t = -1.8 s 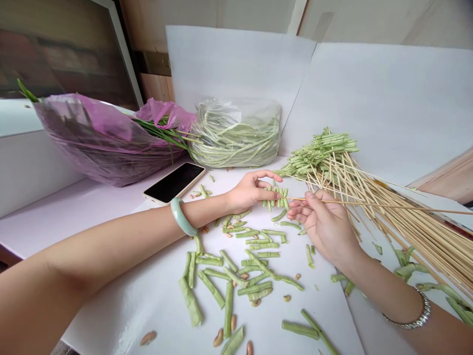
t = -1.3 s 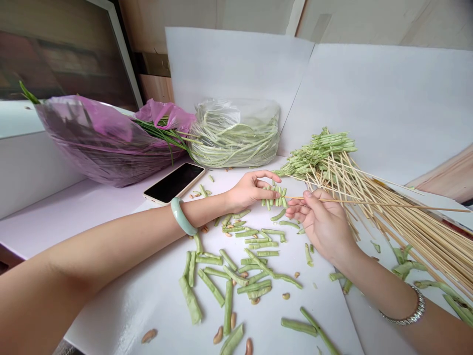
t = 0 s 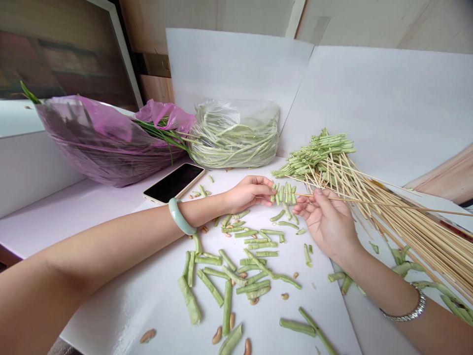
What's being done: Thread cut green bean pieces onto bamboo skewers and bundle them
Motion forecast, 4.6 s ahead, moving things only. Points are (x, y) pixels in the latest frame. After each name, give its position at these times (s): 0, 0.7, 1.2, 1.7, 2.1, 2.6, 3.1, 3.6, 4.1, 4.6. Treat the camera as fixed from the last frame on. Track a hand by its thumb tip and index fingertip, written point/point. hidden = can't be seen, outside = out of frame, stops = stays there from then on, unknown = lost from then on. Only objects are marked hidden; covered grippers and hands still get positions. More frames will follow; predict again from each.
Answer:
left hand: (278, 193)/(273, 188) (279, 195)/(271, 192) (278, 195)/(271, 192) (279, 195)/(270, 192) (276, 194)/(271, 191) (277, 194)/(272, 190) (279, 194)/(271, 191) (277, 190)/(272, 186) (271, 181)/(273, 183) (273, 188)/(272, 185)
right hand: (312, 188)/(312, 195) (308, 189)/(312, 198) (309, 188)/(307, 195) (310, 187)/(313, 197) (310, 187)/(313, 198) (310, 188)/(313, 196) (308, 187)/(314, 197) (313, 187)/(320, 196) (316, 186)/(322, 194) (321, 180)/(325, 193)

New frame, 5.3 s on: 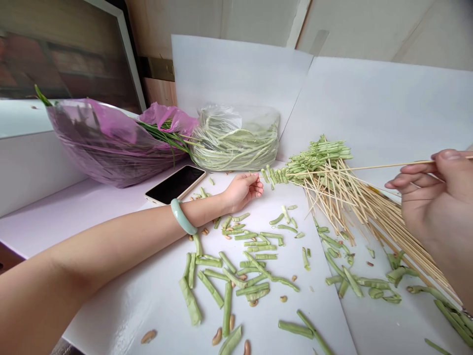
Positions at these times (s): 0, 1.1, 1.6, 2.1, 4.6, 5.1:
left hand: (259, 176)/(259, 181) (265, 170)/(257, 175) (267, 171)/(261, 177) (267, 171)/(261, 178) (265, 170)/(263, 179) (271, 170)/(270, 177)
right hand: (430, 161)/(438, 163) (402, 191)/(415, 200) unknown

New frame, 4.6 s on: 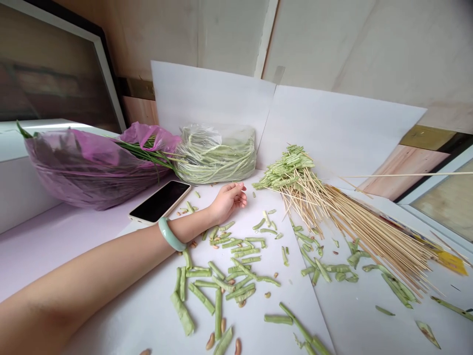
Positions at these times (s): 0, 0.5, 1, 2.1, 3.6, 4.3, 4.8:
thin bamboo skewer: hidden hidden (312, 213) (287, 227) (265, 230) (265, 232) (265, 236)
thick green bean piece: hidden hidden hidden (194, 195) (219, 224) stops
left hand: (245, 182)/(244, 190) (250, 182)/(250, 188) (249, 169)/(251, 171) (186, 206)/(187, 213) (224, 223)/(226, 225) (223, 224)/(225, 224) (223, 227)/(224, 228)

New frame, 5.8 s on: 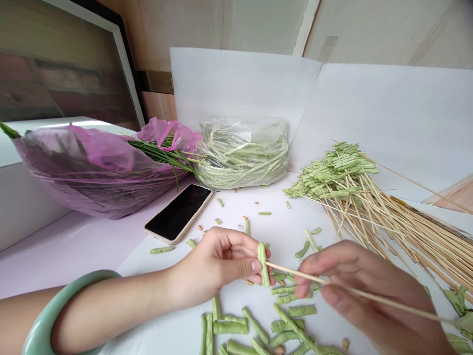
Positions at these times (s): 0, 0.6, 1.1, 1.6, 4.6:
thin bamboo skewer: (353, 290) (354, 313) (362, 320) (317, 245) hidden
thick green bean piece: (263, 264) (263, 272) (276, 292) (307, 277) hidden
left hand: (273, 268)/(272, 266) (271, 277)/(272, 279) (279, 302)/(285, 298) (227, 200)/(264, 211) unknown
right hand: (312, 284)/(309, 278) (314, 306)/(336, 324) (285, 315)/(293, 321) (291, 238)/(310, 262) (418, 301)/(397, 249)

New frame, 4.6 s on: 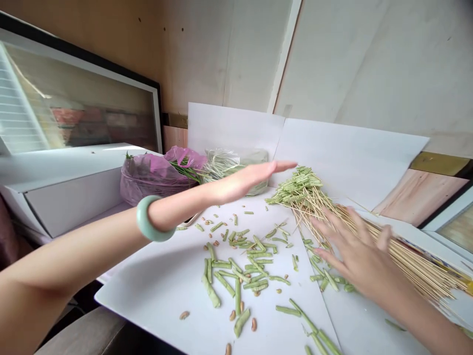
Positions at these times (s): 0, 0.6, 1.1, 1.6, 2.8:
thick green bean piece: hidden hidden (267, 226) (274, 221) (255, 223)
pale green bean piece: (211, 251) (211, 251) (214, 254) (232, 214) (232, 217)
left hand: (277, 161)/(299, 161) (222, 239)/(230, 238) (210, 251)/(214, 256) (237, 215)/(232, 219) (234, 221)/(232, 224)
right hand: (318, 245)/(309, 219) (283, 232)/(272, 235) (292, 226)/(285, 226) (289, 230)/(285, 233) (283, 229)/(279, 234)

